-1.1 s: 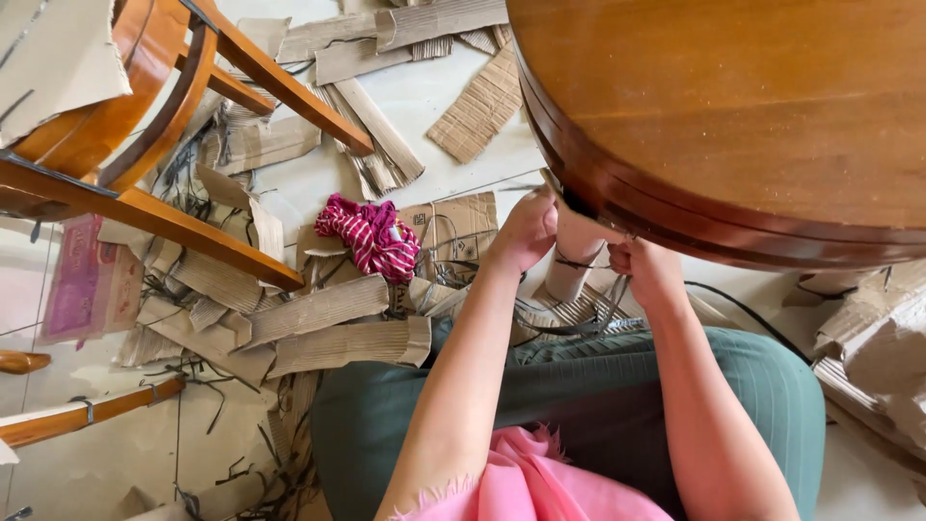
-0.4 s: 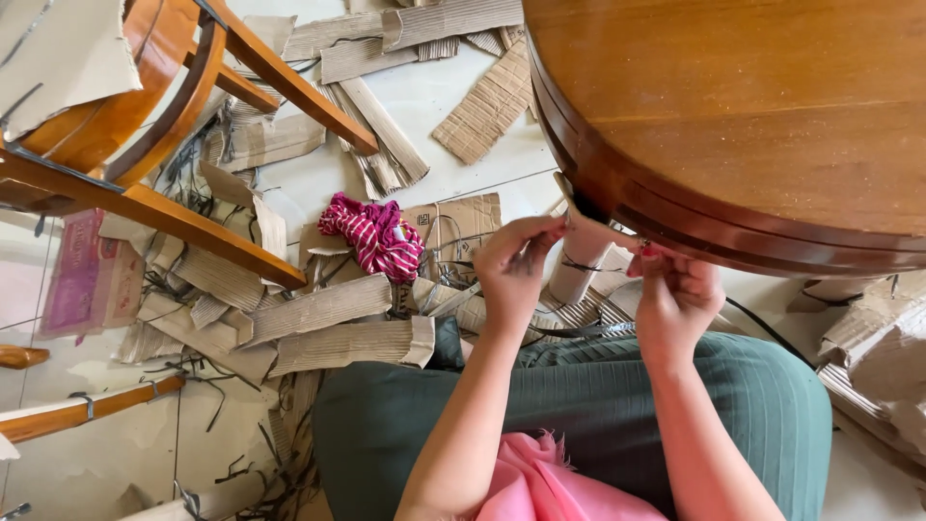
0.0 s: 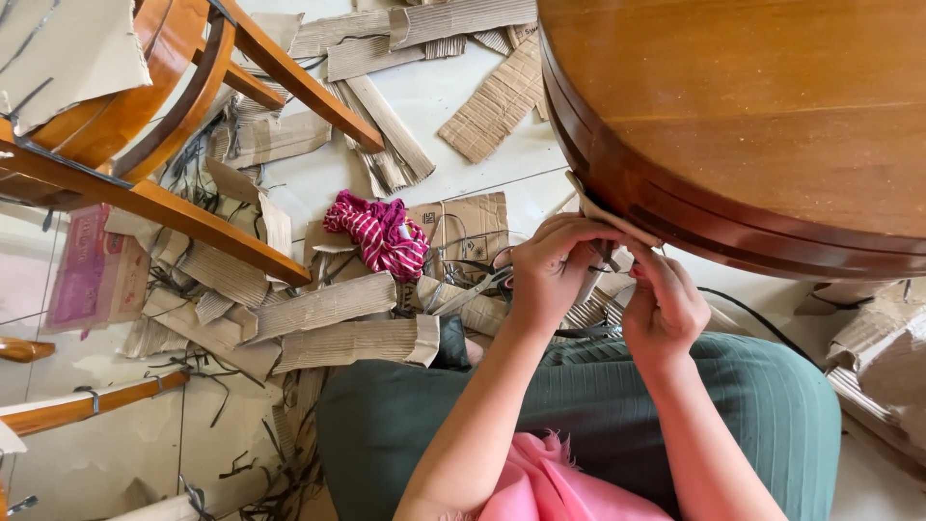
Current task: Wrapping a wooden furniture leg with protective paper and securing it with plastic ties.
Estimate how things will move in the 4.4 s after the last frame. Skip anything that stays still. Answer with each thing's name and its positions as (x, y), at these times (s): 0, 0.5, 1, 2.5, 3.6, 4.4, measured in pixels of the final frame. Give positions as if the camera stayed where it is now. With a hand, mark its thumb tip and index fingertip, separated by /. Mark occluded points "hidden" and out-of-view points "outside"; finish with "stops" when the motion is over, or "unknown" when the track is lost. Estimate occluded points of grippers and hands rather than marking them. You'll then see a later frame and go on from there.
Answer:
dark gray plastic tie: (613, 262) (626, 261) (631, 262) (634, 270) (597, 277) (613, 259)
left hand: (605, 230)/(620, 230) (617, 238)/(620, 238) (623, 241)/(617, 238) (605, 254)/(617, 263) (613, 263)/(645, 244) (602, 246)/(632, 238)
right hand: (650, 261)/(634, 247) (662, 266)/(640, 248) (640, 278)/(609, 290) (645, 300)/(636, 299) (587, 300)/(592, 292) (631, 258)/(619, 269)

